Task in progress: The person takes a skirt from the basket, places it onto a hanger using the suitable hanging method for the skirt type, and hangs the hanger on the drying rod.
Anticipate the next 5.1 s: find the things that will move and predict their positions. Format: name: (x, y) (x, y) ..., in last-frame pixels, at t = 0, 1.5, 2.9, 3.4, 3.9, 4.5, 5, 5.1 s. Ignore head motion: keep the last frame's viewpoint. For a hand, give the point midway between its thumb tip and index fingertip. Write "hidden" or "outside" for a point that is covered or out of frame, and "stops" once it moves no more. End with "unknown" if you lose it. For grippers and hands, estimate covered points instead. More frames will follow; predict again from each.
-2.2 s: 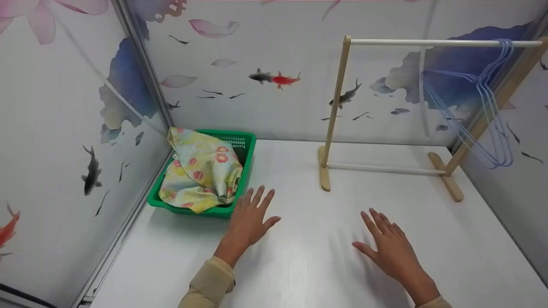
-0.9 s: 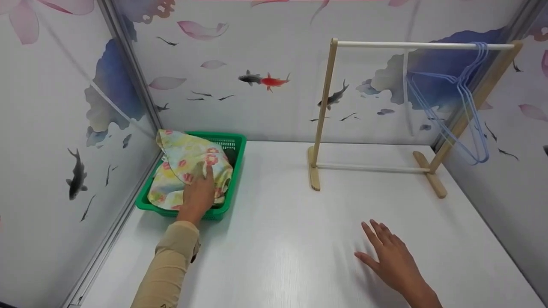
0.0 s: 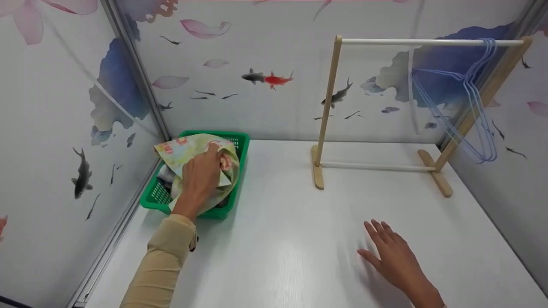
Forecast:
yellow floral skirt: (197, 163) (302, 200) (341, 219) (355, 220) (349, 221) (320, 238) (309, 246) (305, 243)
left hand: (224, 154) (299, 152) (310, 189) (300, 176) (297, 174) (316, 165) stops
right hand: (365, 237) (345, 217) (389, 197) (410, 192) (405, 201) (369, 213) (347, 225) (346, 222)

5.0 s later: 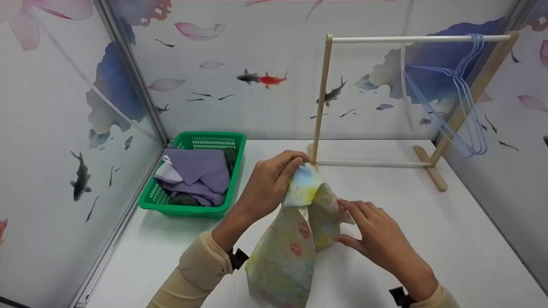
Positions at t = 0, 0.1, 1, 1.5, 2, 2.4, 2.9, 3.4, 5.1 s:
yellow floral skirt: (295, 235) (295, 235) (293, 239) (315, 211) (326, 225) (333, 229) (333, 231) (331, 232) (333, 249)
left hand: (309, 163) (309, 163) (301, 173) (263, 164) (261, 180) (258, 166) (255, 170) (252, 172) (282, 237)
right hand: (341, 220) (340, 217) (344, 213) (392, 179) (421, 172) (425, 176) (423, 182) (417, 184) (392, 201)

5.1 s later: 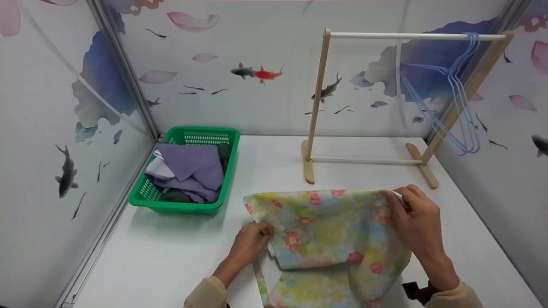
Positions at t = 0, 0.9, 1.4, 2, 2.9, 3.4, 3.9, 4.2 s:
yellow floral skirt: (330, 246) (331, 211) (335, 211) (320, 227) (308, 230) stops
left hand: (277, 234) (247, 155) (219, 144) (247, 151) (268, 184) (276, 223) unknown
right hand: (388, 198) (431, 180) (461, 189) (403, 180) (354, 187) (344, 217) unknown

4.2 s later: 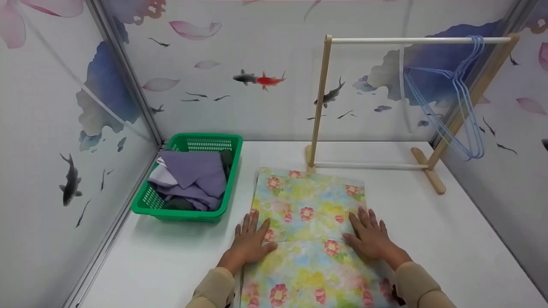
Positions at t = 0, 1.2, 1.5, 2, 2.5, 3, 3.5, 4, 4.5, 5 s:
right hand: (350, 225) (343, 251) (350, 245) (421, 180) (476, 146) (478, 146) (487, 143) (492, 142) (504, 143) (508, 142)

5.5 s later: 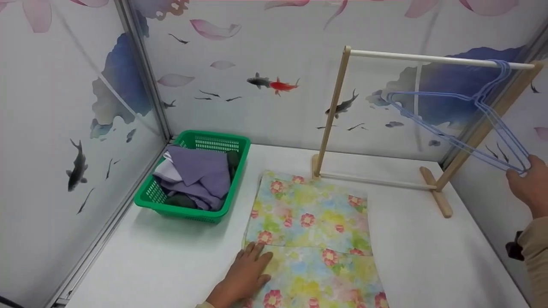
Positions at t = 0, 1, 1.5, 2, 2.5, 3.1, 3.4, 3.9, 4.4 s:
blue wire hanger: (466, 122) (462, 121) (459, 122) (461, 124) (462, 125) (465, 117) (466, 119) (464, 135) (422, 172)
right hand: (524, 164) (520, 160) (505, 164) (482, 164) (473, 161) (472, 160) (476, 166) (470, 190) (439, 223)

